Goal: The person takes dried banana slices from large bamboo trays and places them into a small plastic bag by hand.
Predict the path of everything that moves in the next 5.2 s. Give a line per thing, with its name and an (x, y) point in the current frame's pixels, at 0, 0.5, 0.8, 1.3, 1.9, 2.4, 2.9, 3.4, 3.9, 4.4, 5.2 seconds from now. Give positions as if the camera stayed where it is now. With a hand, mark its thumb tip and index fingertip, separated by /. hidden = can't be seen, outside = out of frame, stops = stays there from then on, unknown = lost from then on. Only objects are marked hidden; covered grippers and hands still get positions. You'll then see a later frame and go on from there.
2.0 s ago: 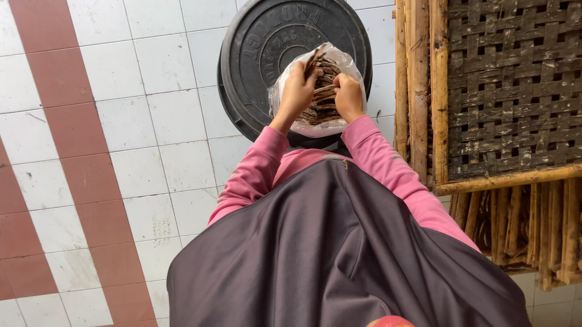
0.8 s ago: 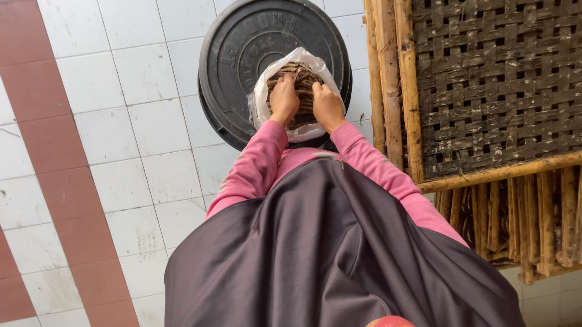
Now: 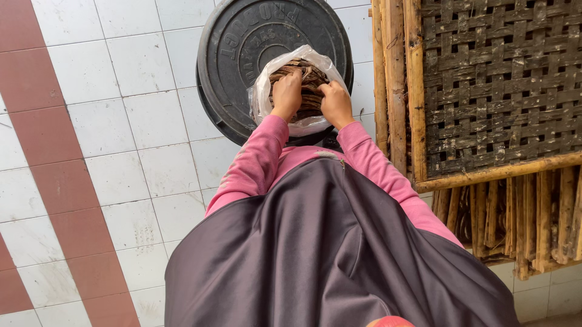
left hand: (295, 86)/(297, 80) (295, 89)/(298, 82) (303, 77)/(304, 77) (292, 72)/(292, 65) (299, 77)/(301, 70) (298, 74)/(299, 72) (298, 70)/(299, 66) (305, 75)/(297, 66) (297, 76)/(297, 75) (362, 36)/(364, 25) outside
right hand: (327, 95)/(319, 89) (330, 93)/(323, 91) (321, 89)/(324, 80) (324, 86)/(318, 82) (318, 83)/(322, 69) (320, 81)/(322, 77) (325, 85)/(324, 85) (318, 83)/(317, 71) (320, 89)/(318, 88) (407, 82)/(410, 70) outside

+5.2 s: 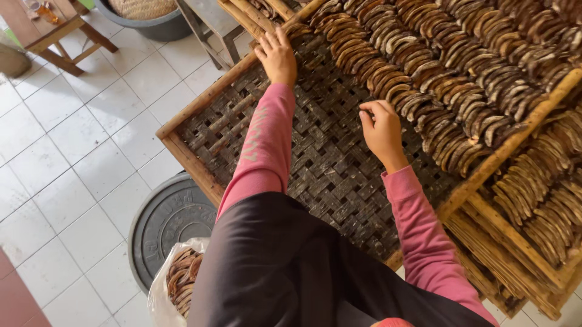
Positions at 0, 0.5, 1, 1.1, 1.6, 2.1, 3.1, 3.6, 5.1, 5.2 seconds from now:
dried banana slices: hidden (297, 48) (258, 156) (241, 188) (199, 255) (207, 237) (220, 233) hidden hidden hidden
left hand: (281, 42)/(275, 19) (284, 50)/(282, 40) (248, 161)/(254, 149) (233, 193)/(238, 179) (197, 253)/(189, 235) (197, 254)/(195, 241) (211, 224)/(207, 216) (220, 223)/(212, 214) (202, 222)/(202, 220) (201, 222)/(201, 219)
right hand: (362, 110)/(363, 106) (307, 49)/(301, 23) (266, 155)/(258, 150) (254, 183)/(246, 183) (208, 255)/(203, 248) (224, 230)/(219, 228) (226, 233)/(223, 229) (224, 230)/(221, 229) (220, 230)/(215, 219) (217, 232)/(213, 220)

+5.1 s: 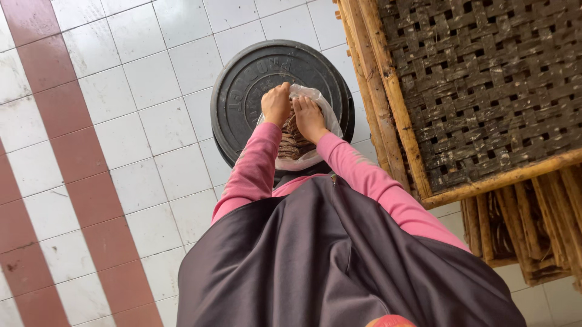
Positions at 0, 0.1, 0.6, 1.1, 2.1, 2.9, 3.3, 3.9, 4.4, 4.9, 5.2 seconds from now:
dried banana slices: hidden hidden hidden outside (530, 96) (283, 84) (306, 64) (305, 73) (304, 72) (305, 70) (302, 87)
left hand: (286, 95)/(286, 92) (288, 93)/(288, 89) (374, 91)/(379, 72) (488, 139)/(503, 129) (488, 106)/(490, 94) (303, 90)/(289, 73) (314, 87)/(303, 66) (304, 80)/(302, 70) (303, 80)/(301, 68) (303, 77)/(301, 70) (308, 95)/(301, 68)
right hand: (299, 111)/(297, 98) (296, 111)/(295, 98) (419, 123)/(420, 113) (568, 117)/outside (518, 125)/(534, 110) (460, 97)/(471, 78) (333, 97)/(338, 93) (315, 96)/(313, 85) (298, 105)/(315, 91) (309, 88)/(316, 79) (315, 84)/(318, 78)

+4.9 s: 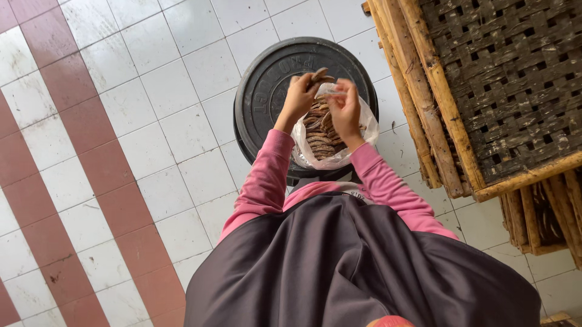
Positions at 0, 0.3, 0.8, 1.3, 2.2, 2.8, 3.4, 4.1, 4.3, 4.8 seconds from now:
dried banana slices: (320, 77) (319, 95) hidden hidden hidden hidden hidden hidden hidden hidden
left hand: (319, 84)/(317, 77) (326, 103)/(316, 77) (290, 103)/(297, 89) (293, 102)/(300, 89) (296, 106)/(300, 92) (366, 100)/(367, 85) outside outside outside outside
right hand: (326, 95)/(333, 85) (332, 91)/(335, 84) (335, 100)/(335, 93) (315, 99)/(317, 95) (308, 124)/(302, 118) (376, 103)/(374, 97) outside outside outside outside

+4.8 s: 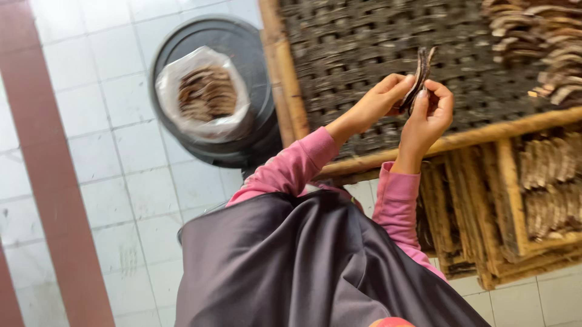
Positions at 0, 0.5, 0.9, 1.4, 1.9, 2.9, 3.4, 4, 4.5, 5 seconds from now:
bunch of dried banana slices: (418, 80) (225, 107) (194, 93) (178, 79) (164, 69) (147, 62) (165, 70) (151, 64) (157, 67) (157, 65)
left hand: (403, 85)/(410, 88) (235, 104)/(241, 100) (201, 100)/(202, 83) (194, 90)/(190, 73) (177, 86)/(166, 67) (167, 73)/(158, 61) (182, 84)/(183, 75) (179, 83)/(155, 64) (175, 86)/(162, 70) (172, 84)/(164, 68)
right hand: (423, 92)/(424, 86) (265, 100)/(265, 95) (201, 104)/(207, 95) (224, 87)/(224, 81) (219, 82)/(218, 80) (203, 73)/(205, 69) (185, 71)/(185, 61) (209, 87)/(210, 83) (194, 92)/(196, 85) (195, 95)/(194, 92)

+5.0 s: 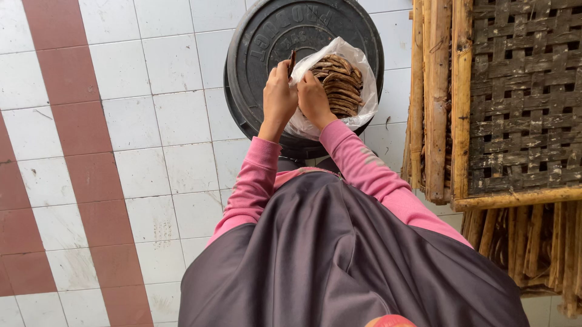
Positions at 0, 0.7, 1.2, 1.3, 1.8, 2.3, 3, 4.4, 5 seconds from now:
bunch of dried banana slices: hidden hidden hidden hidden hidden outside outside outside (413, 122)
left hand: (294, 83)/(290, 64) (301, 95)/(282, 61) (300, 95)/(286, 66) (309, 86)/(295, 57) (465, 104)/(474, 88) outside outside (557, 95)/outside (402, 115)/(411, 102)
right hand: (298, 91)/(298, 88) (326, 84)/(326, 82) (306, 100)/(310, 97) (310, 95)/(308, 96) (452, 119)/(460, 108) outside outside outside (423, 134)/(430, 121)

